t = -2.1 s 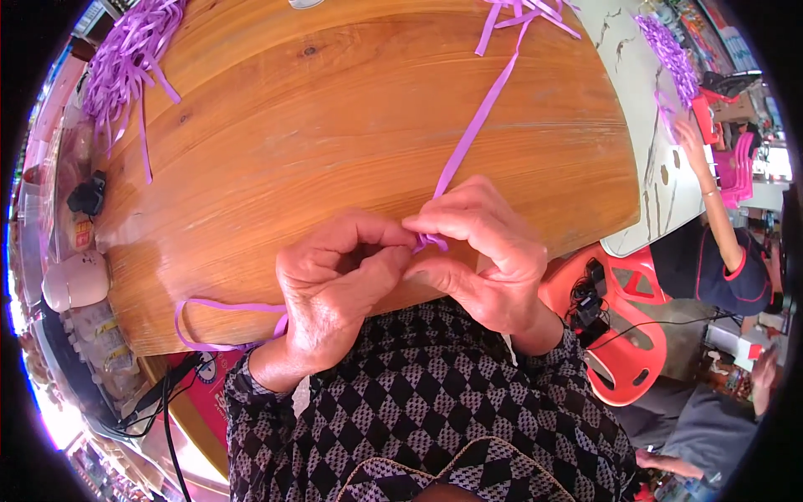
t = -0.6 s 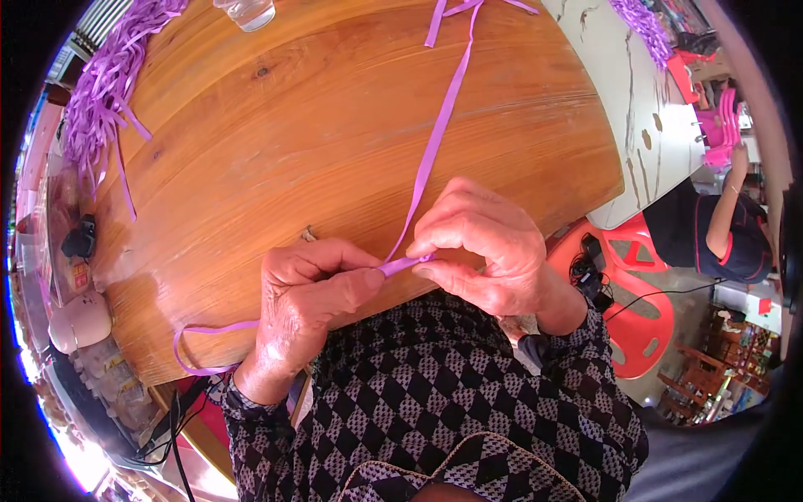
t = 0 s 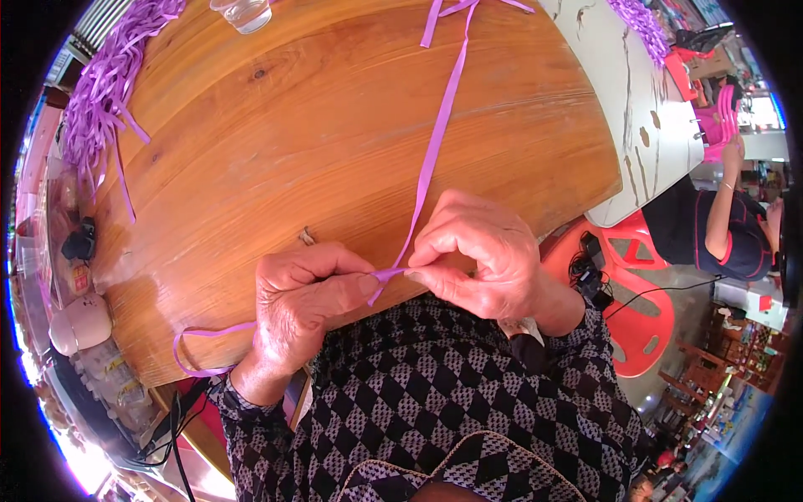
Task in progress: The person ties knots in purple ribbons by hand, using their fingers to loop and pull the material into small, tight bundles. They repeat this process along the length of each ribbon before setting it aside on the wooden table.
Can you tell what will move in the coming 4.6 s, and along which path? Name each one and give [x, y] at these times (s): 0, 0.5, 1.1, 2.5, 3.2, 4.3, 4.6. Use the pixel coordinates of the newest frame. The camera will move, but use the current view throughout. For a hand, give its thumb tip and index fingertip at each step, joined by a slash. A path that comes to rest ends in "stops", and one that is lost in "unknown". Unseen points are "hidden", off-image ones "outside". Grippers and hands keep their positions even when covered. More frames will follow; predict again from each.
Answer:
purple ribbon with clasp: [201, 333] [363, 243] [180, 211] [181, 261] [191, 251] [184, 243] [183, 247]
left hand: [372, 279]/[374, 279] [312, 283]/[314, 280] unknown
right hand: [416, 270]/[428, 261] [510, 174]/[508, 164] [258, 295]/[229, 263] [374, 223]/[372, 217] [372, 217]/[379, 205] [355, 239]/[356, 229] [354, 239]/[349, 231]

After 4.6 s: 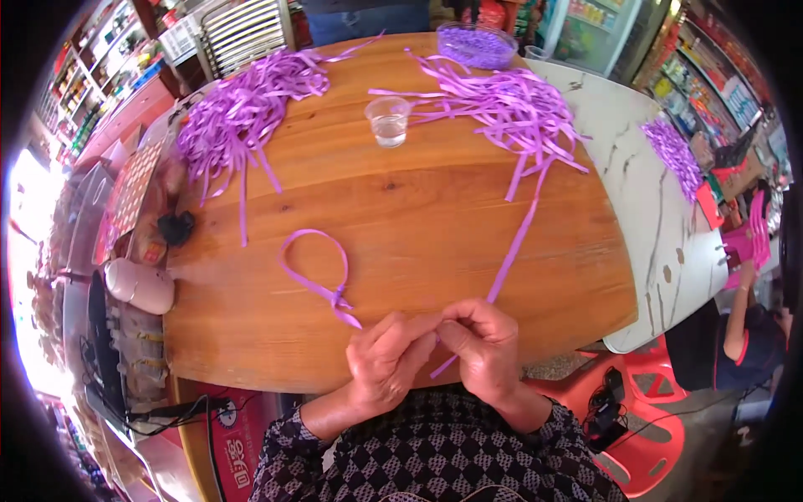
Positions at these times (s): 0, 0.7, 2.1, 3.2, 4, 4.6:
purple ribbon with clasp: [314, 287] [331, 289] [337, 297] [330, 297] [334, 298] [337, 298]
left hand: [431, 336]/[435, 318] [434, 333]/[437, 343] [440, 340]/[446, 316] [438, 356]/[438, 342] [446, 347]/[447, 342] [450, 352]/[450, 349]
right hand: [441, 326]/[439, 320] [453, 337]/[461, 319] [455, 339]/[461, 335] [448, 351]/[456, 348] [454, 355]/[470, 343] [453, 366]/[463, 334]

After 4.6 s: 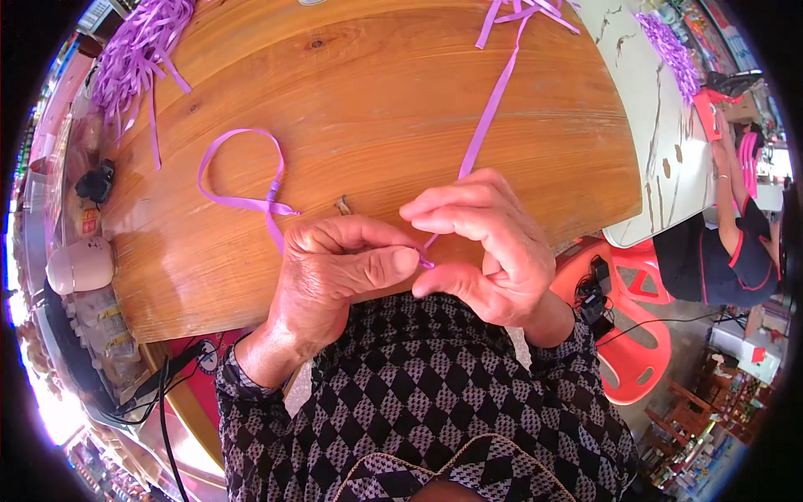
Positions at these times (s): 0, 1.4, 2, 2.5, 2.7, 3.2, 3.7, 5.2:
purple ribbon with clasp: [238, 202] [238, 203] [236, 201] [242, 201] [242, 202] [241, 202] [237, 199] [356, 207]
left hand: [410, 253]/[411, 247] [401, 242]/[402, 239] [412, 245]/[410, 244] [413, 255]/[414, 251] [402, 270]/[404, 264] [412, 258]/[411, 258] [403, 295]/[403, 290] [346, 220]/[353, 214]
right hand: [416, 275]/[427, 225] [422, 261]/[429, 235] [426, 243]/[441, 227] [419, 256]/[429, 233] [425, 269]/[434, 257] [421, 286]/[429, 245] [427, 288]/[436, 283] [370, 227]/[362, 194]

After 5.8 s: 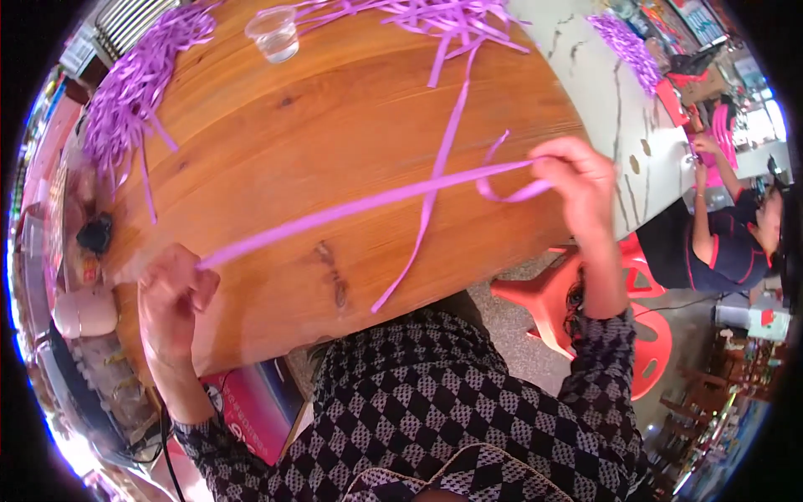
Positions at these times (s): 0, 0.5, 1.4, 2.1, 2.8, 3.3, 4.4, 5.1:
purple ribbon with clasp: [376, 201] [354, 181] [377, 175] [355, 189] [355, 191] [350, 193] [352, 191] [356, 183]
left hand: [192, 265]/[191, 285] [119, 259]/[126, 270] [348, 268]/[346, 226] [358, 271]/[351, 254] [368, 277]/[363, 258] [373, 278]/[370, 255] [376, 275]/[375, 267] [415, 295]/[411, 281]
right hand: [539, 164]/[534, 155] [612, 146]/[605, 141] [383, 266]/[371, 227] [369, 265]/[372, 262] [394, 267]/[395, 258] [395, 268]/[397, 262] [388, 272]/[394, 263] [385, 248]/[383, 242]

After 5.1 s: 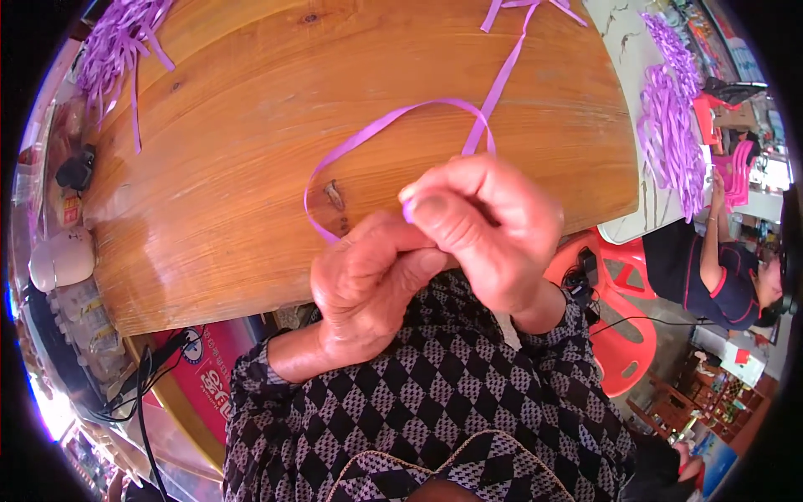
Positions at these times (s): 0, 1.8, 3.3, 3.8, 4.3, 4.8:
purple ribbon with clasp: [391, 115] [389, 124] [399, 119] [409, 118] stops
left hand: [441, 262]/[438, 244] [403, 232]/[408, 227] [411, 243]/[410, 228] [420, 250]/[421, 226] [416, 247]/[414, 224] [409, 255]/[421, 220]
right hand: [422, 201]/[418, 194] [431, 239]/[430, 216] [427, 239]/[434, 220] [448, 236]/[450, 214] [467, 273]/[450, 224] [452, 263]/[445, 226]

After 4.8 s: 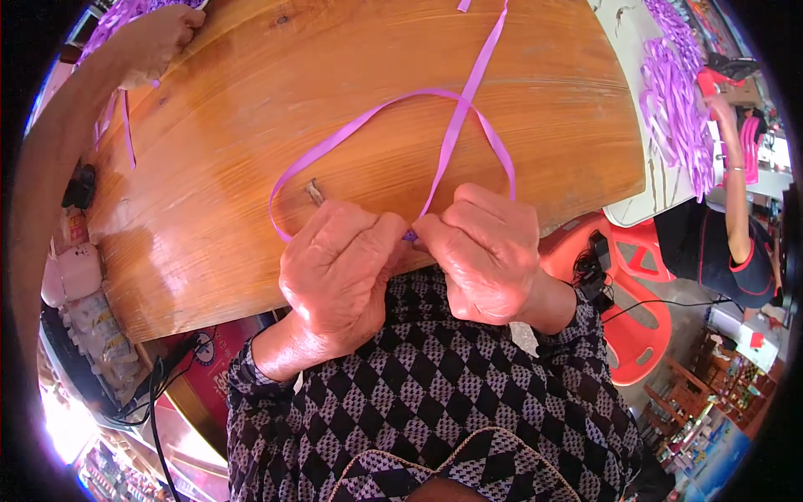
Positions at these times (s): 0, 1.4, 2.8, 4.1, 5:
purple ribbon with clasp: [380, 107] [412, 98] hidden hidden hidden
purple ribbon with clasp: [473, 83] [473, 83] [469, 112] [322, 107] [318, 105]
left hand: [394, 250]/[399, 215] [429, 229]/[427, 166] [315, 157]/[355, 142] [389, 262]/[381, 227] [353, 229]/[340, 226]
right hand: [440, 257]/[425, 219] [483, 171]/[483, 162] [430, 253]/[429, 244] [380, 226]/[380, 207] [370, 234]/[374, 196]

